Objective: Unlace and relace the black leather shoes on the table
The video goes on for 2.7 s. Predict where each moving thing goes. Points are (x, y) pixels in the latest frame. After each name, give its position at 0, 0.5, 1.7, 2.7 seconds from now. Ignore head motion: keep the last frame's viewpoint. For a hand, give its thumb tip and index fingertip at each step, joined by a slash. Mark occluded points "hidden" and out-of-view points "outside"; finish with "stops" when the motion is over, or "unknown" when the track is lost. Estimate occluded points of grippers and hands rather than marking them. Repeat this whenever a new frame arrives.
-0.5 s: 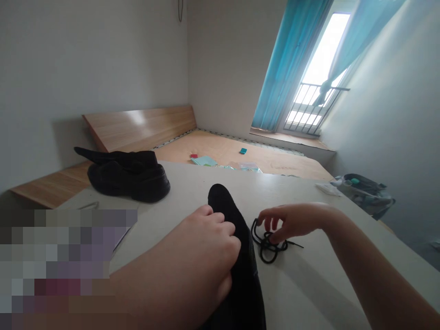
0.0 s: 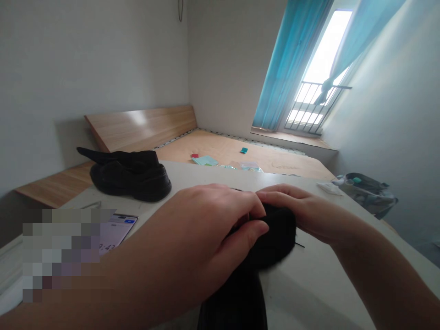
black leather shoe: (235, 298) (251, 292) (247, 281) (246, 289)
black insole: (272, 231) (249, 213) (262, 188) (261, 208)
left hand: (261, 220)/(261, 230) (236, 267)/(242, 257) (223, 222)/(234, 230) (245, 255)/(247, 233)
right hand: (254, 194)/(255, 214) (241, 190)/(242, 197) (264, 192)/(261, 180) (254, 250)/(251, 236)

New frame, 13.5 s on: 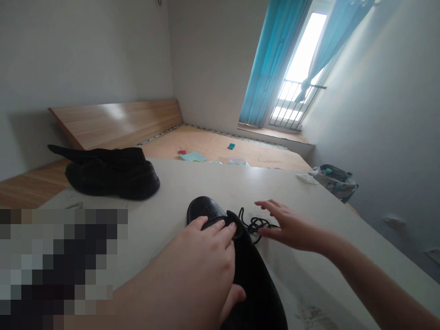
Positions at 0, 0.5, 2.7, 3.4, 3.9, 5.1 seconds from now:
black leather shoe: (246, 270) (251, 266) (237, 259) (237, 259) (237, 267) (236, 273)
black shoelace: (256, 225) (258, 199) (201, 211) (238, 197) (243, 211) (212, 205)
left hand: (245, 293)/(238, 248) (243, 309)/(250, 277) (192, 154)/(193, 162) (224, 199)/(232, 215) (239, 230)/(240, 234) (241, 229)/(242, 233)
right hand: (260, 228)/(254, 209) (251, 184)/(248, 195) (265, 182)/(261, 184) (252, 189)/(246, 190) (248, 202)/(244, 214) (248, 234)/(253, 236)

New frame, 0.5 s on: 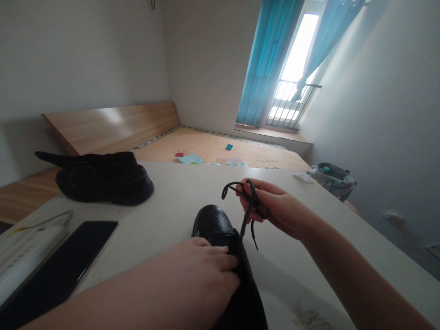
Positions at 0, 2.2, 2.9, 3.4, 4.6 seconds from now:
black leather shoe: (241, 273) (226, 266) (226, 266) (228, 274) (228, 280)
black shoelace: (249, 202) (192, 215) (230, 199) (236, 213) (204, 209)
left hand: (232, 320)/(241, 284) (178, 158)/(181, 165) (213, 203)/(221, 220) (231, 234)/(233, 238) (233, 233)/(234, 237)
right hand: (241, 186)/(239, 197) (259, 183)/(255, 186) (245, 190)/(239, 192) (240, 204)/(237, 216) (240, 238)/(246, 239)

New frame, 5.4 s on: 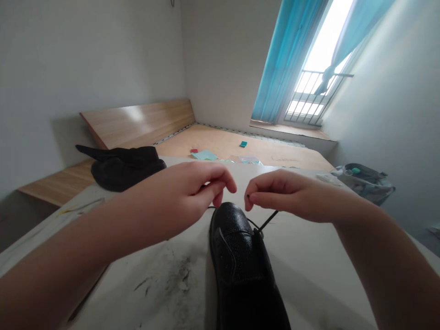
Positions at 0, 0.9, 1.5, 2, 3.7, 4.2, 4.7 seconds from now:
black leather shoe: (243, 273) (235, 266) (238, 269) stops
black shoelace: (260, 228) (230, 216) (216, 211) hidden (229, 210) (246, 220) (245, 218)
left hand: (221, 185)/(232, 194) (206, 233)/(202, 251) (211, 233)/(206, 250) (208, 238)/(206, 247) (236, 164)/(235, 170) (220, 206)/(214, 213) (216, 202)/(221, 197)
right hand: (246, 201)/(249, 215) (221, 235)/(236, 245) (234, 234)/(234, 239) (232, 235)/(232, 242) (229, 177)/(224, 210) (237, 166)/(246, 201) (223, 194)/(227, 204)

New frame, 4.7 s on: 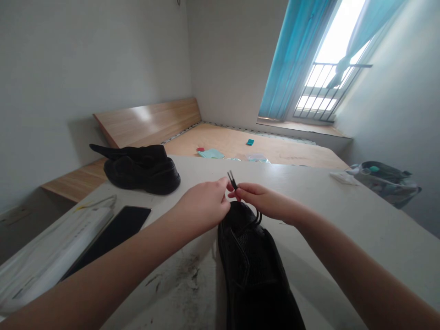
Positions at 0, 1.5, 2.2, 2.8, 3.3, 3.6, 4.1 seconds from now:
black leather shoe: (254, 273) (260, 276) (265, 273) (267, 255) stops
black shoelace: (256, 218) hidden hidden (277, 167) (267, 219) (269, 224) (268, 232)
left hand: (225, 201)/(230, 196) (257, 239)/(265, 224) (273, 247)/(271, 238) (279, 210)/(268, 206) (231, 143)/(226, 158) (176, 106)/(166, 122) (245, 200)/(227, 221)

